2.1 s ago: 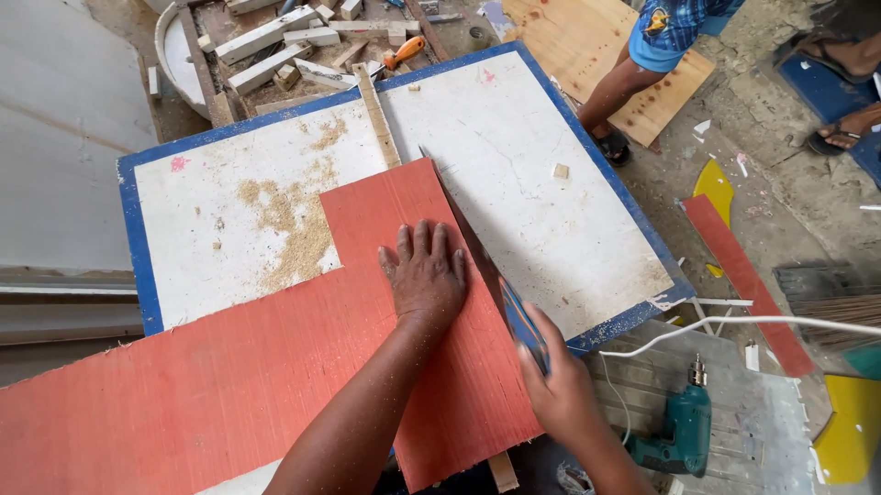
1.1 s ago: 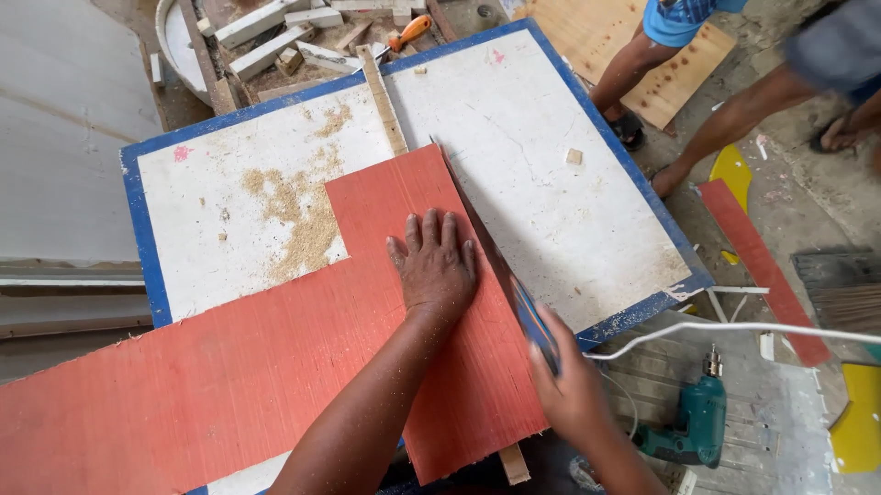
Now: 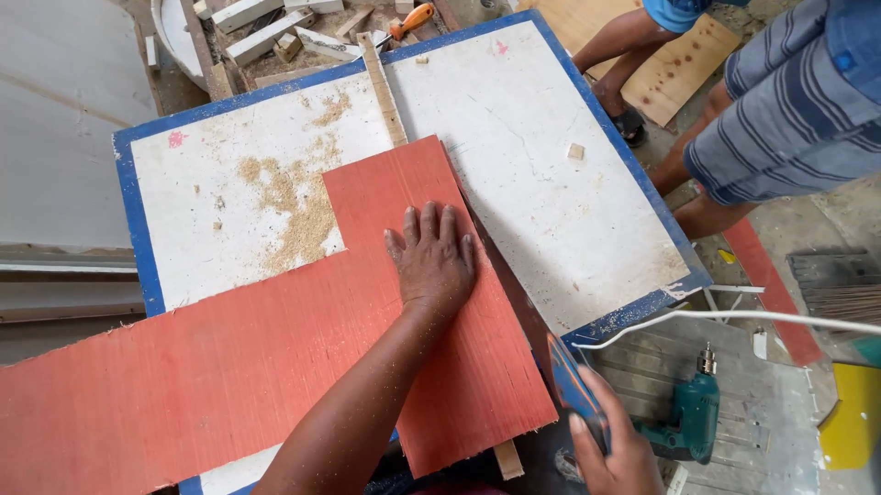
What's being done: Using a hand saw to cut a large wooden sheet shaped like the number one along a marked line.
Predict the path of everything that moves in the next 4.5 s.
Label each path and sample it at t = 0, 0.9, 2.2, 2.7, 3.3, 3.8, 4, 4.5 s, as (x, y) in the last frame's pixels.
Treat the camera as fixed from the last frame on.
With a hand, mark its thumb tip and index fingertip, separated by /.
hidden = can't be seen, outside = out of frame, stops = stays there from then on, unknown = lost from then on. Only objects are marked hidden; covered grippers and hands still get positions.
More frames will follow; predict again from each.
hand saw with blue and orange handle: (537, 330) (496, 255) (515, 289) (492, 247) (495, 248) (493, 245) (517, 293) (498, 252)
right hand: (574, 414)/(582, 368) (522, 332)/(529, 284) (546, 369)/(556, 317) (522, 321)/(526, 276) (526, 324)/(531, 278) (525, 317)/(533, 274) (554, 379)/(560, 330) (527, 329)/(533, 284)

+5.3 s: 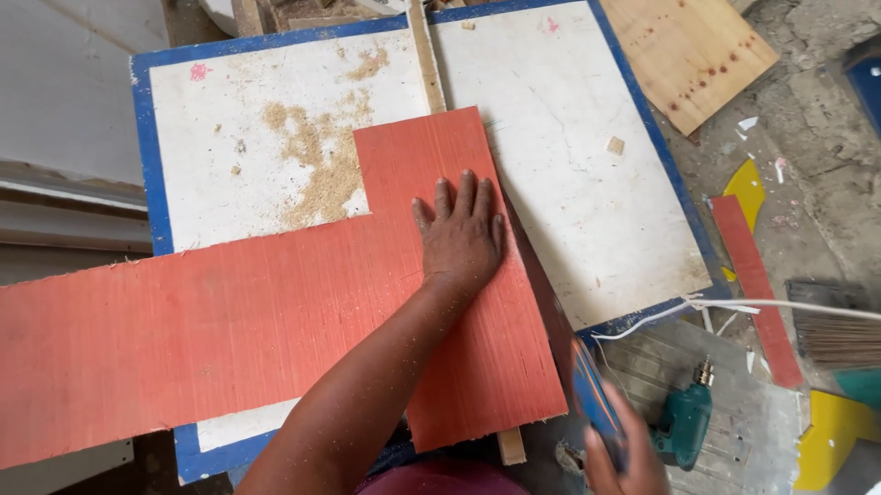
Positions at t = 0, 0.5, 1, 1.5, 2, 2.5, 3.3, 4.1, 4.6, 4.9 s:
hand saw with blue and orange handle: (559, 333) (535, 267) (523, 226) (539, 271) (537, 251) (537, 271) (526, 249) (560, 350) (534, 254) (557, 337)
right hand: (589, 428)/(604, 387) (561, 352)/(576, 306) (544, 308)/(555, 263) (563, 352)/(579, 307) (563, 330)/(559, 280) (555, 351)/(559, 301) (541, 328)/(545, 282) (584, 436)/(592, 393) (551, 332)/(552, 284) (581, 414)/(587, 376)

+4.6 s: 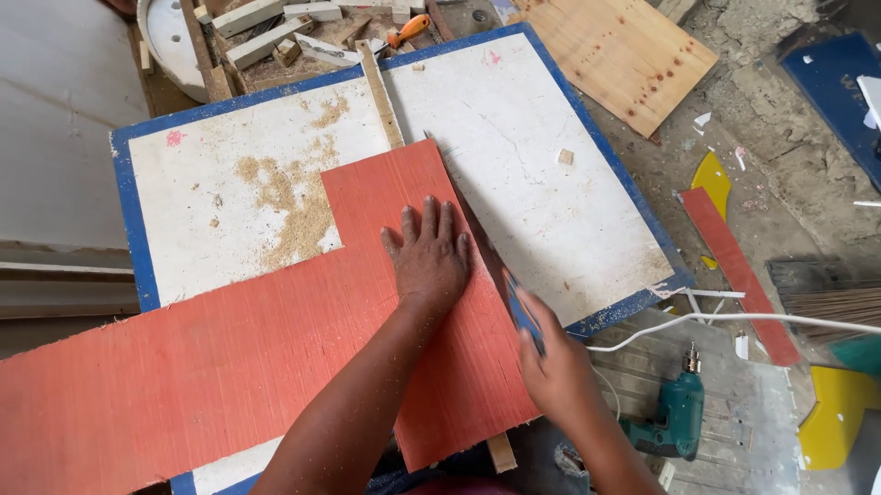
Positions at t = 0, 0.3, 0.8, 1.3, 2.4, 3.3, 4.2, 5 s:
hand saw with blue and orange handle: (497, 265) (533, 342) (486, 243) (484, 242) (541, 350) (491, 250) (522, 317) (546, 364)
right hand: (521, 336)/(518, 292) (564, 414)/(566, 376) (508, 309)/(507, 266) (505, 310)/(503, 267) (572, 425)/(580, 382) (516, 318)/(515, 273) (551, 393)/(549, 343) (578, 443)/(584, 399)

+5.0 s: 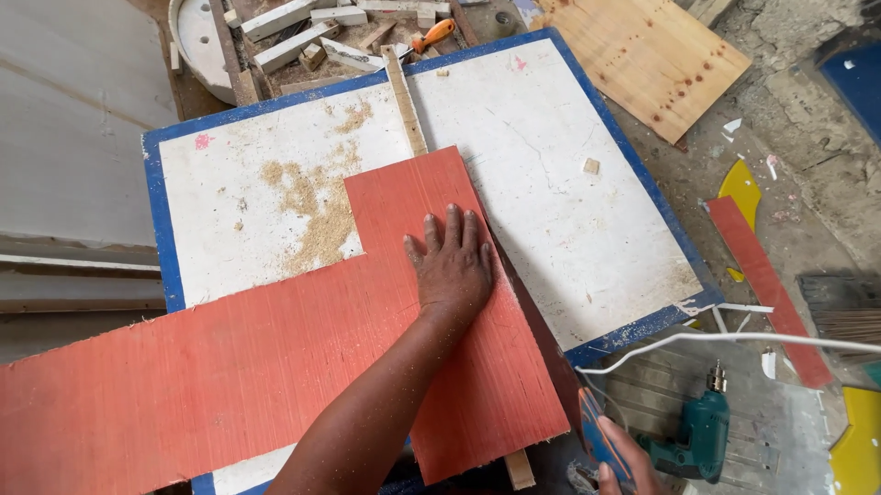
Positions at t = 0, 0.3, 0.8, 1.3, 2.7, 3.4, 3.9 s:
hand saw with blue and orange handle: (566, 380) (516, 268) (531, 307) (566, 370) (508, 263) (549, 345) (559, 369)
right hand: (598, 462)/(605, 417) (542, 338)/(543, 294) (559, 379)/(559, 336) (599, 450)/(604, 410) (533, 334)/(532, 289) (575, 417)/(580, 372) (589, 442)/(594, 402)

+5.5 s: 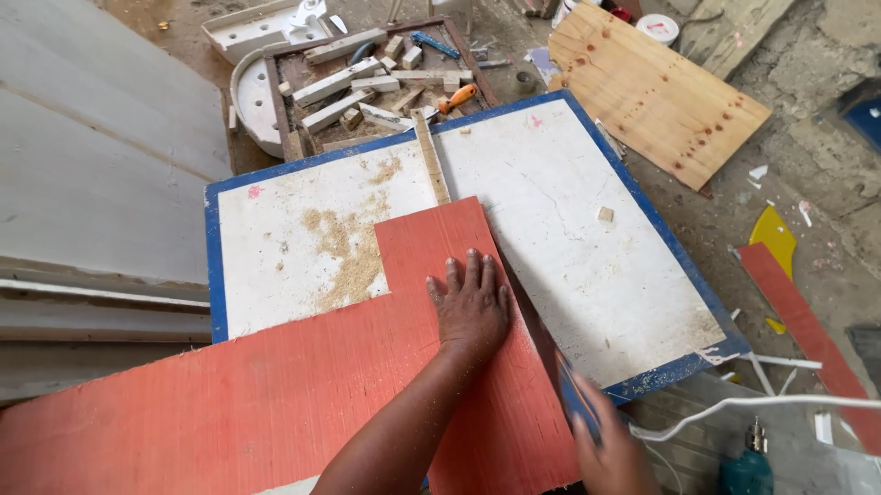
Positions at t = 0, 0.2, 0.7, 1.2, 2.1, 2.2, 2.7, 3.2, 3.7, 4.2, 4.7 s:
red plywood sheet shaped like a number one: (346, 377) (344, 376) (342, 376) (343, 375) (342, 377) (341, 375) (344, 376) (342, 376) (334, 381) (318, 384) (261, 375)
hand saw with blue and orange handle: (548, 346) (533, 315) (542, 336) (583, 416) (532, 304) (536, 321) (532, 306) (573, 399) (534, 318) (534, 321) (559, 263)
left hand: (506, 285)/(487, 257) (506, 286)/(487, 257) (506, 286)/(487, 257) (503, 287)/(487, 259) (504, 287)/(487, 257) (504, 287)/(486, 257) (504, 287)/(487, 257) (504, 287)/(488, 257) (430, 257)/(391, 233) (415, 271)/(388, 284) (392, 246)/(336, 225)
right hand: (580, 420)/(579, 375) (561, 394)/(558, 345) (571, 408)/(570, 362) (607, 481)/(603, 431) (554, 373)/(551, 327) (567, 401)/(564, 352) (558, 384)/(556, 337) (594, 454)/(596, 409) (556, 395)/(554, 346) (554, 397)/(553, 347) (571, 363)/(583, 310)

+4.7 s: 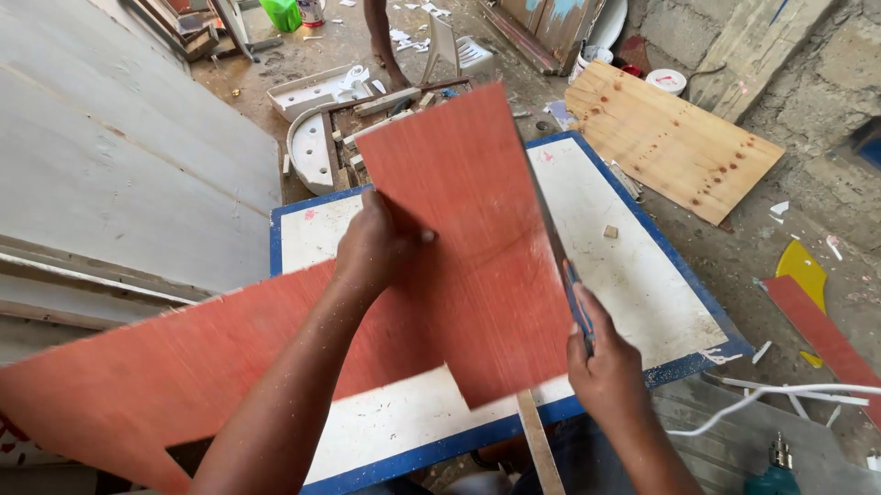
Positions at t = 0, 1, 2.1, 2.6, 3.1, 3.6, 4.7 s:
red plywood sheet shaped like a number one: (324, 330) (287, 274) (324, 270) (330, 257) stops
hand saw with blue and orange handle: (559, 252) (566, 250) (556, 287) (570, 313) (553, 284) (557, 298) (548, 279)
left hand: (425, 234)/(383, 219) (393, 206)/(341, 199) (496, 141)/(522, 103) (500, 187)/(497, 176) (504, 186)/(501, 173) (506, 186)/(503, 172) (499, 213)/(490, 181)
right hand: (572, 335)/(580, 289) (570, 353)/(593, 304) (572, 378)/(586, 326) (595, 418)/(609, 372) (572, 374)/(587, 328) (571, 389)/(587, 343) (561, 365)/(575, 320)

